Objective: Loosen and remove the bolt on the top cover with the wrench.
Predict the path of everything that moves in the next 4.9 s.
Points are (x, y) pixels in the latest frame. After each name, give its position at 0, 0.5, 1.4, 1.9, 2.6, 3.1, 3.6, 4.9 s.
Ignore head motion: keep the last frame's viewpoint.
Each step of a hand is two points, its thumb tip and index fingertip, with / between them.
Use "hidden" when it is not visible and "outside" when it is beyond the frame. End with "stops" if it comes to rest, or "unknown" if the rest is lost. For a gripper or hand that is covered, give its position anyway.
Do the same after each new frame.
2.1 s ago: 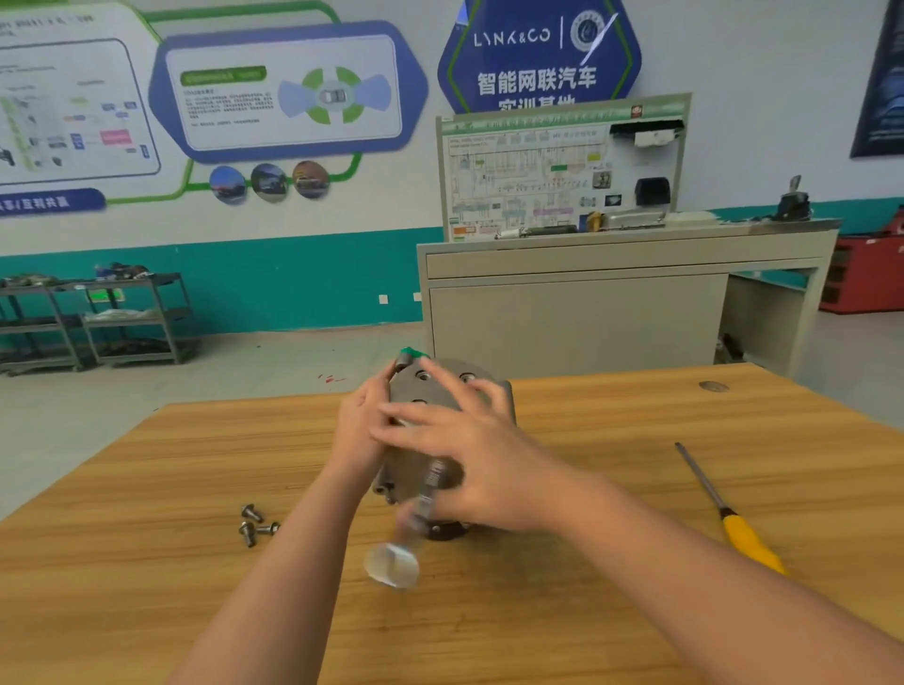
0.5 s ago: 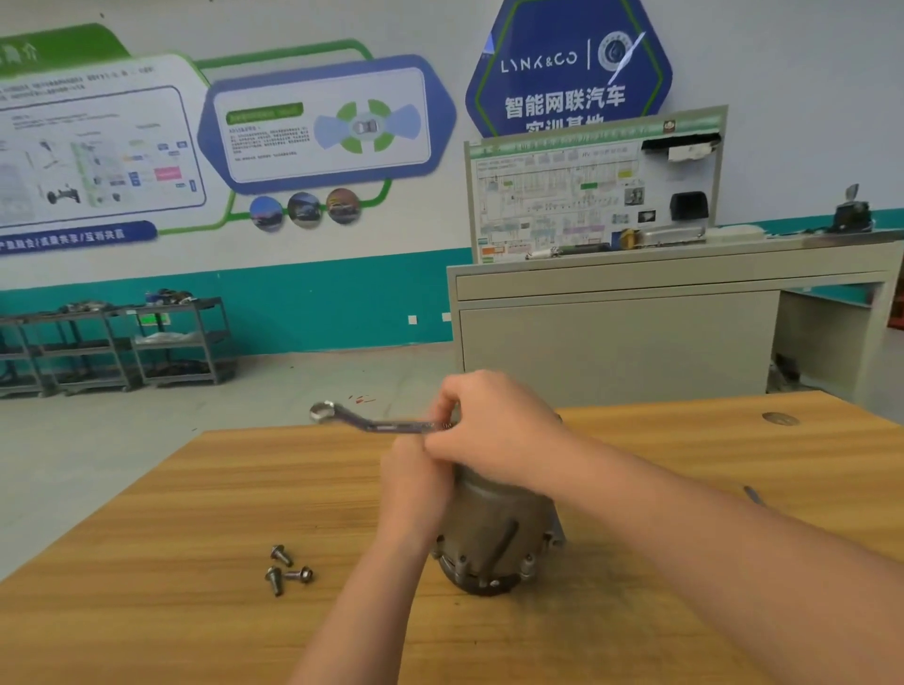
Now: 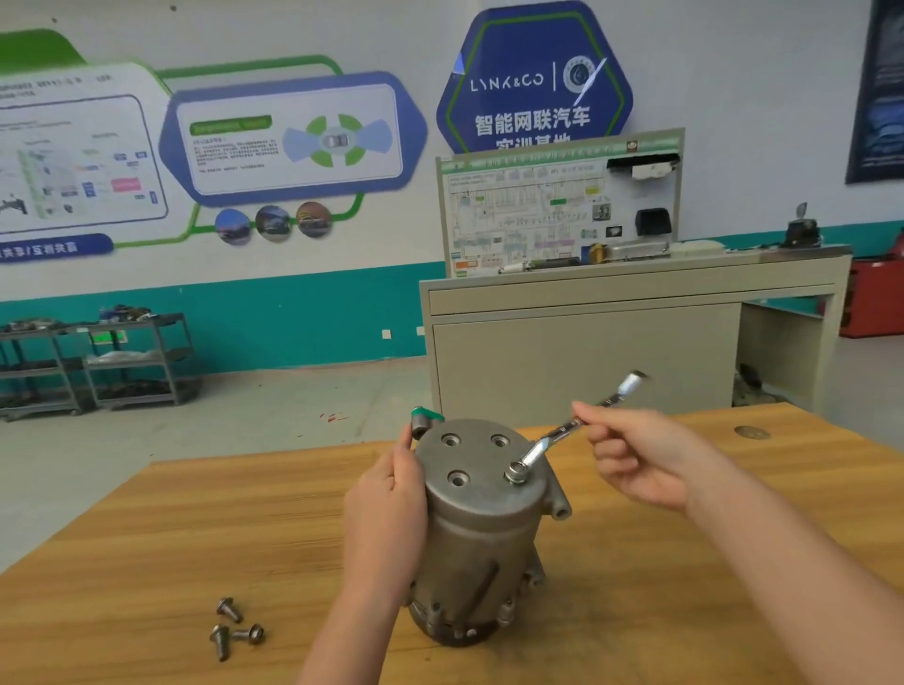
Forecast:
silver offset ring wrench: (576, 422) (424, 561) (436, 594) (486, 400) (574, 430) (461, 612) (544, 411) (646, 507)
gray metal compressor with pulley: (476, 534) (458, 523) (458, 532) (466, 535) (460, 538) (452, 532) (466, 535) (467, 542)
short silver bolt: (517, 475) hidden hidden (508, 479) (492, 478) (490, 475) (502, 471) hidden
left hand: (399, 444)/(420, 423) (405, 449)/(421, 441) (380, 456)/(421, 476) (386, 450)/(433, 466) (375, 463)/(419, 475) (376, 461)/(415, 458) (380, 461)/(411, 434) (515, 471)/(516, 455)
right hand: (568, 410)/(579, 420) (401, 544)/(432, 538) (423, 582)/(441, 567) (475, 406)/(478, 418) (541, 420)/(540, 449) (406, 618)/(450, 572) (519, 418)/(528, 420) (593, 489)/(610, 502)

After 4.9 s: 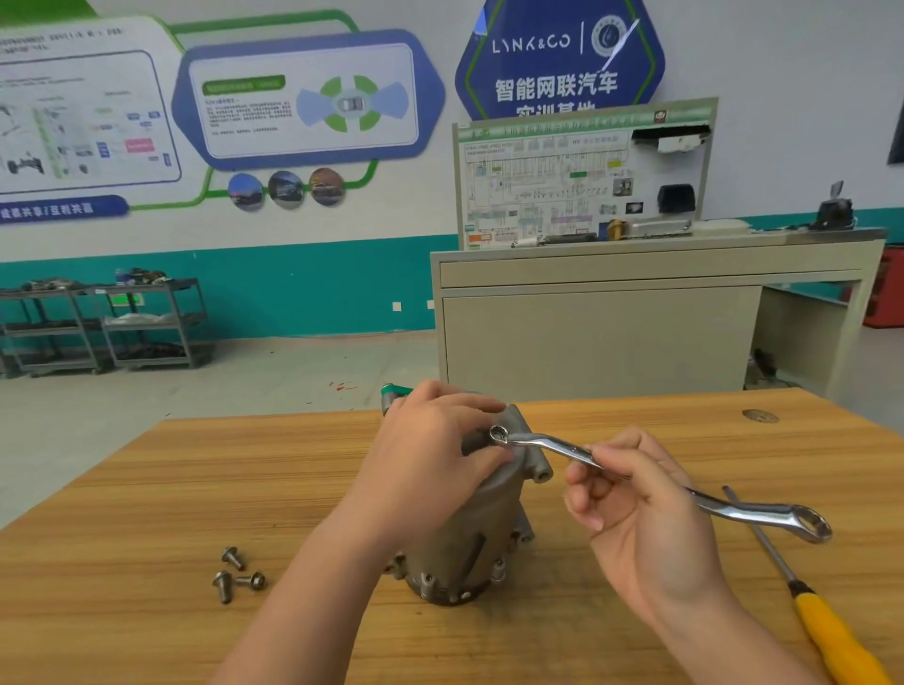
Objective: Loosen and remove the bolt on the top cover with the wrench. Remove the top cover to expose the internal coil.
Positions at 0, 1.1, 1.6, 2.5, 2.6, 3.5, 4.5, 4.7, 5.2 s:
silver offset ring wrench: (643, 477) (552, 538) (611, 527) (663, 601) (607, 579) stops
gray metal compressor with pulley: (460, 506) (435, 512) (435, 512) (422, 501) (424, 502) (398, 530) (536, 526) (526, 524) (440, 513)
left hand: (513, 440)/(515, 424) (203, 572)/(198, 595) (521, 469)/(472, 353) (440, 458)/(430, 382) (443, 465)/(432, 380) (386, 560)/(369, 419) (530, 459)/(481, 397) (490, 481)/(468, 416) (383, 503)/(365, 463)
right hand: (591, 459)/(607, 473) (550, 474)/(556, 491) (579, 454)/(589, 445) (608, 517)/(588, 512) (557, 489)/(552, 503) (473, 500)/(457, 499) (582, 463)/(581, 486) (552, 461)/(564, 462) (430, 471)/(464, 463)

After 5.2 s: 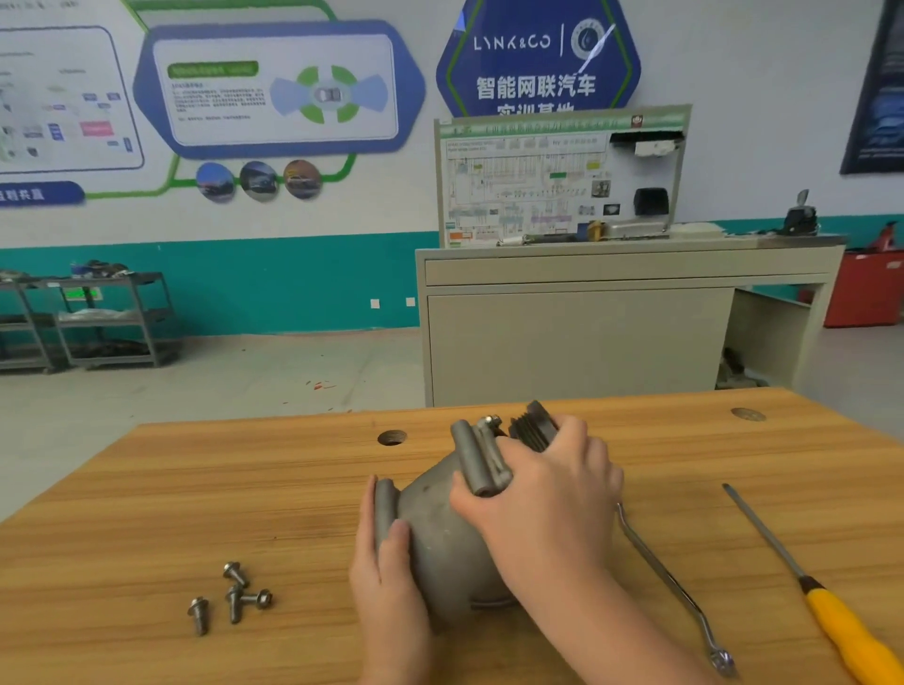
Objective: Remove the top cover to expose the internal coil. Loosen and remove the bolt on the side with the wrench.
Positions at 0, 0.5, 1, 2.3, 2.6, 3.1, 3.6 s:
silver offset ring wrench: (667, 578) (667, 578) (667, 578) (656, 506) (628, 505) (598, 559) (633, 510)
gray metal compressor with pulley: (466, 523) (402, 545) (422, 536) (460, 516) (462, 524) stops
left hand: (402, 513)/(383, 472) (383, 616)/(359, 523) (487, 652)/(367, 531) (541, 552)/(396, 480) (534, 545)/(529, 534) (471, 492)/(506, 510) (493, 524)/(531, 522)
right hand: (458, 480)/(491, 471) (332, 573)/(370, 521) (437, 646)/(430, 548) (664, 455)/(649, 504) (625, 452)/(608, 461) (576, 497)/(541, 567) (691, 630)/(639, 640)

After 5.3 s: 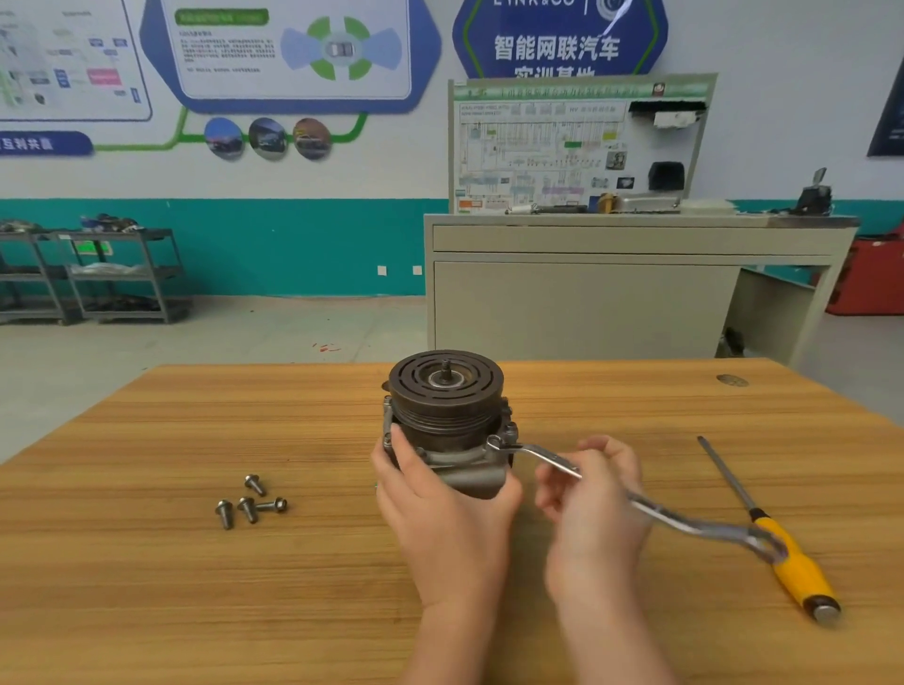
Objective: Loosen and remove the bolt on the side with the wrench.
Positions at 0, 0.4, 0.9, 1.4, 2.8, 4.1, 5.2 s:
silver offset ring wrench: (629, 497) (648, 480) (607, 527) (621, 446) (670, 410) (634, 461) (593, 490)
gray metal compressor with pulley: (448, 452) (459, 447) (451, 465) (452, 472) (466, 443) stops
left hand: (513, 475)/(395, 431) (515, 470)/(413, 423) (459, 472)/(379, 379) (461, 467)/(395, 388) (478, 434)/(413, 368) (468, 426)/(410, 372) (484, 444)/(400, 369)
right hand: (577, 485)/(589, 468) (586, 407)/(586, 449) (541, 440)/(548, 491) (581, 411)/(602, 442) (633, 362)/(645, 384) (559, 400)/(572, 445) (525, 418)/(514, 446)

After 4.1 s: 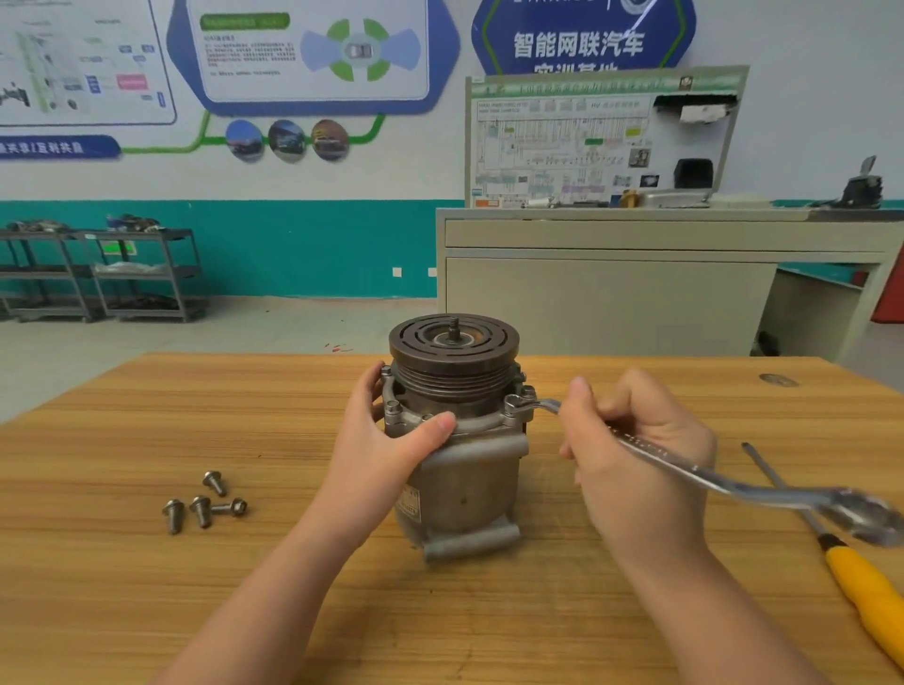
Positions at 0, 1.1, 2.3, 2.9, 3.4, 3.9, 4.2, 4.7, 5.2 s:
silver offset ring wrench: (678, 465) (616, 504) (556, 479) (704, 425) (609, 468) (522, 508) (498, 489) (680, 430) (693, 368)
gray metal compressor with pulley: (458, 438) (454, 437) (451, 435) (451, 435) (449, 438) (440, 436) (438, 436) (450, 439) (453, 434)
left hand: (457, 417)/(392, 352) (474, 438)/(376, 345) (481, 442)/(393, 344) (473, 440)/(394, 347) (471, 441)/(395, 350) (474, 440)/(399, 349) (478, 434)/(401, 347) (463, 445)/(397, 354) (463, 444)/(394, 352)
right hand: (571, 379)/(588, 441) (527, 407)/(512, 443) (516, 391)/(528, 450) (599, 352)/(613, 409) unknown

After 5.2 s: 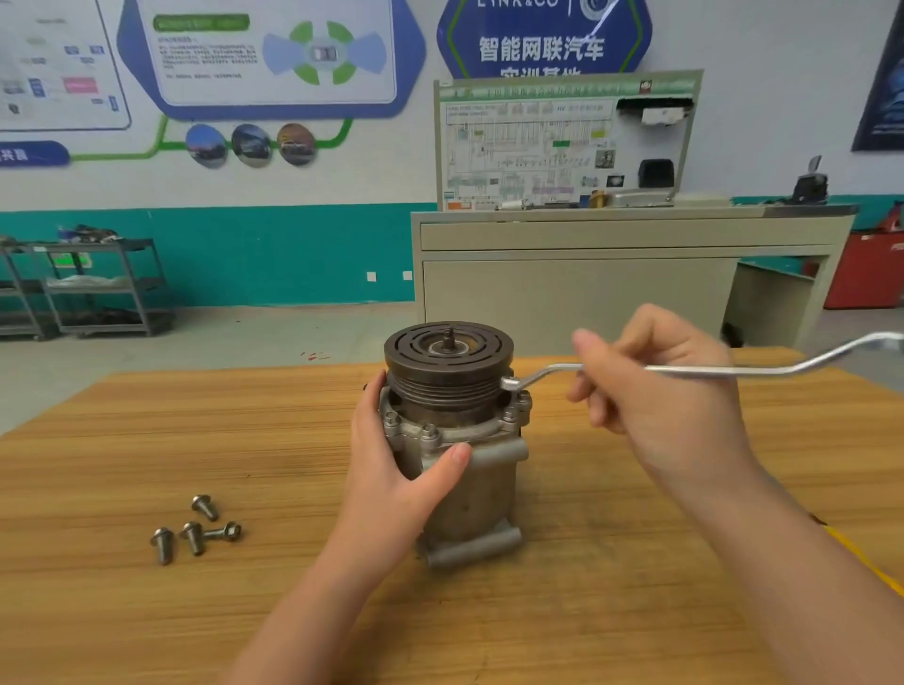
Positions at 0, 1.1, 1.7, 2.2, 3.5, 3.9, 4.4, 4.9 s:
silver offset ring wrench: (692, 371) (667, 397) (630, 451) (642, 386) (681, 397) (579, 508) (706, 402) (564, 468)
left hand: (467, 455)/(389, 364) (451, 444)/(379, 362) (454, 445)/(381, 360) (453, 440)/(376, 362) (545, 464)/(401, 358) (538, 452)/(407, 362) (524, 449)/(395, 365) (432, 412)/(410, 393)
right hand: (569, 334)/(617, 379) (562, 382)/(595, 399) (538, 382)/(564, 439) (582, 367)/(609, 379) (604, 350)/(635, 397) (517, 421)/(555, 474) (615, 349)/(655, 393) (510, 399)/(538, 438)

